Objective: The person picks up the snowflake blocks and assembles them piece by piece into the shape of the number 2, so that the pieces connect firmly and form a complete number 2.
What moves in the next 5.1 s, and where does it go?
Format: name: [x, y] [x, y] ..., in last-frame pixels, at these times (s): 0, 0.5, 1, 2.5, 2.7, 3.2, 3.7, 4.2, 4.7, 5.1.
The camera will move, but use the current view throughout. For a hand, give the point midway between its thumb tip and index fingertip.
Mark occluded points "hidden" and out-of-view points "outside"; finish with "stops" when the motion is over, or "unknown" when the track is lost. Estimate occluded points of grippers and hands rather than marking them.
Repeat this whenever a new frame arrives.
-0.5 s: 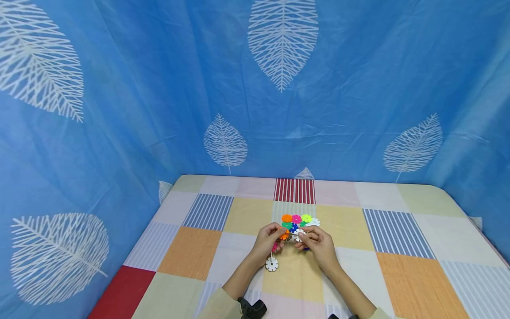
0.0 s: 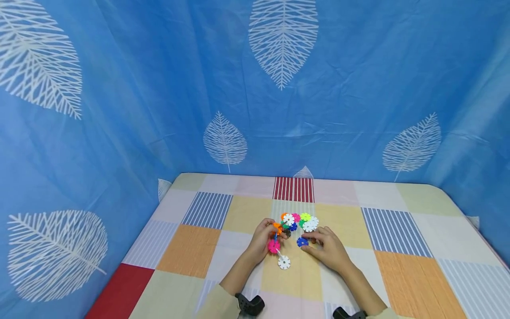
chain of colorful snowflake blocks: [276, 239] [277, 246] [276, 252] [273, 253] [273, 253] [273, 254] [273, 253] [273, 254] [272, 254] [278, 235]
white snowflake block: [288, 219] [287, 226] [290, 231] [285, 232] [284, 231] [284, 232] [284, 232] [285, 233] [285, 234] [292, 224]
blue snowflake block: [302, 242] [305, 229] [299, 232] [293, 231] [292, 231] [291, 232] [291, 232] [292, 232] [292, 235] hidden
white snowflake block: hidden hidden hidden [316, 241] [310, 233] [302, 234] [301, 232] [301, 234] [298, 236] [306, 229]
left hand: [280, 228] [287, 229] [289, 232] [289, 232] [288, 232] [287, 231] [287, 232] [288, 232] [289, 234] [284, 223]
right hand: [304, 243] [309, 233] [303, 237] [318, 239] [313, 232] [307, 234] [306, 231] [304, 232] [301, 236] [310, 228]

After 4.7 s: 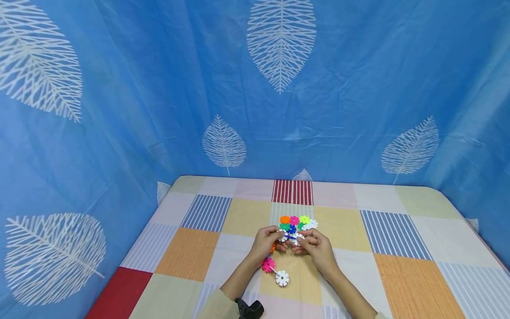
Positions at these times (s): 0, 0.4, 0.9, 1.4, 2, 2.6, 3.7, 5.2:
chain of colorful snowflake blocks: [271, 256] [277, 237] [276, 223] [279, 227] [284, 220] [283, 220] [268, 254] [261, 262]
white snowflake block: [284, 236] [291, 226] [294, 221] [296, 229] [299, 227] [299, 227] [277, 238] [267, 246]
blue snowflake block: [291, 237] hidden hidden hidden hidden hidden [285, 237] [274, 241]
white snowflake block: [297, 238] [305, 231] [307, 230] [305, 243] [304, 244] [304, 243] [293, 235] [282, 237]
left hand: [288, 235] [283, 225] [272, 219] [278, 223] [277, 220] [274, 219] [284, 238] [281, 239]
right hand: [300, 237] [309, 230] [307, 235] [302, 233] [302, 233] [304, 232] [301, 235] [295, 236]

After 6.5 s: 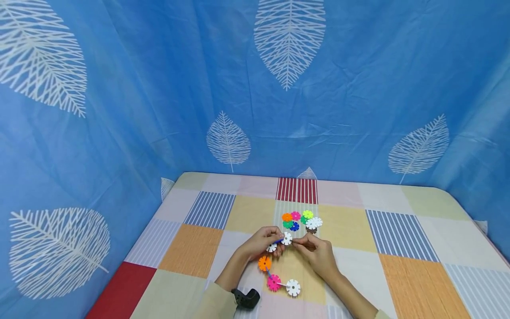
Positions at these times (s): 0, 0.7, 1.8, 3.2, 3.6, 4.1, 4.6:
white snowflake block: hidden hidden hidden [315, 222] [315, 223] [316, 224] [309, 237]
right hand: [298, 247] [308, 228] [309, 234] [313, 228] [317, 224] [318, 225] [313, 241]

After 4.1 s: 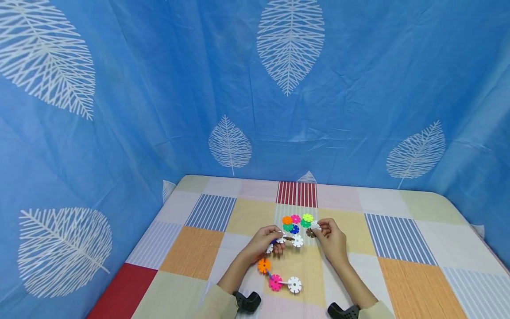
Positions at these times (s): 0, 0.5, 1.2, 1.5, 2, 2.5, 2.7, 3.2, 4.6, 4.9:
chain of colorful snowflake blocks: [265, 266] [265, 265] [264, 264] [265, 266] [264, 266] [263, 266] [263, 270] [261, 278] stops
white snowflake block: [270, 248] [269, 248] [269, 248] [270, 248] [269, 249] [269, 249] [267, 252] [262, 260] stops
blue snowflake block: [275, 243] [274, 242] [274, 241] [275, 242] [274, 244] [274, 244] [274, 247] [268, 253] stops
white snowflake block: [281, 239] [281, 238] [281, 238] [281, 239] [281, 241] [281, 241] [282, 243] [275, 249] stops
white snowflake block: [316, 227] [309, 239] [308, 238] [308, 240] [307, 245] [306, 244] [307, 242] [300, 248] [298, 244] [298, 243]
right hand: [318, 228] [313, 243] [313, 244] [313, 244] [310, 249] [309, 249] [309, 246] [306, 247] [312, 239] [311, 240]

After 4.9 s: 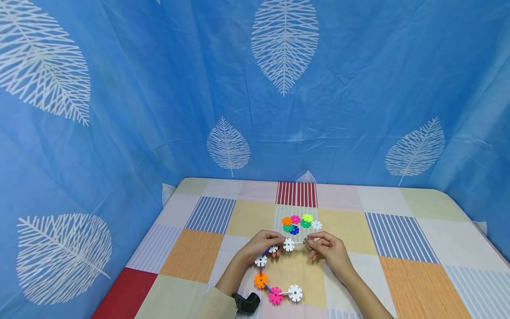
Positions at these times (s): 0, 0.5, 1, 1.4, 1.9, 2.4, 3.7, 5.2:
chain of colorful snowflake blocks: [261, 280] [261, 281] [262, 281] [264, 282] [264, 286] [262, 291] stops
white snowflake block: [261, 261] [260, 261] [261, 262] [263, 262] [260, 265] [255, 272] stops
blue snowflake block: [266, 253] [266, 254] [267, 254] [267, 255] [265, 257] [259, 263] stops
white snowflake block: [273, 249] [272, 250] [273, 250] [274, 250] [271, 251] [264, 258] stops
white snowflake block: [288, 245] [288, 245] [289, 246] [290, 246] [287, 246] [280, 253] stops
white snowflake block: [297, 244] [297, 243] [298, 244] [298, 245] [296, 246] [287, 249] stops
brown snowflake block: [308, 242] [306, 243] [306, 243] [304, 244] [302, 243] [294, 244] stops
white snowflake block: [316, 226] [316, 226] [316, 226] [316, 226] [316, 226] [316, 226] [306, 240] [299, 242]
right hand: [311, 241] [311, 241] [310, 241] [308, 242] [306, 242] [298, 242] [307, 242] [303, 244]

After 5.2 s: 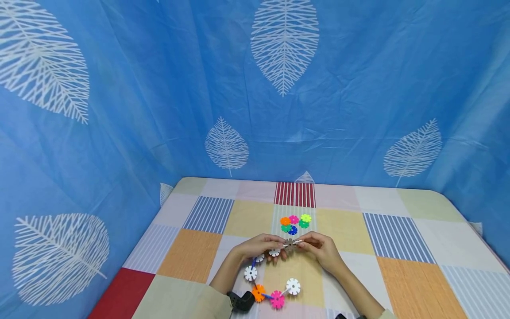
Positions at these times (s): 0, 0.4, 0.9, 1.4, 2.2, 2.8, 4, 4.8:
blue snowflake block: [292, 230] [292, 230] [296, 230] [304, 238] [301, 239] [300, 242] [298, 240] [301, 234]
right hand: [302, 244] [298, 230] [298, 232] [307, 235] [305, 237] [303, 239] [301, 238] [300, 235]

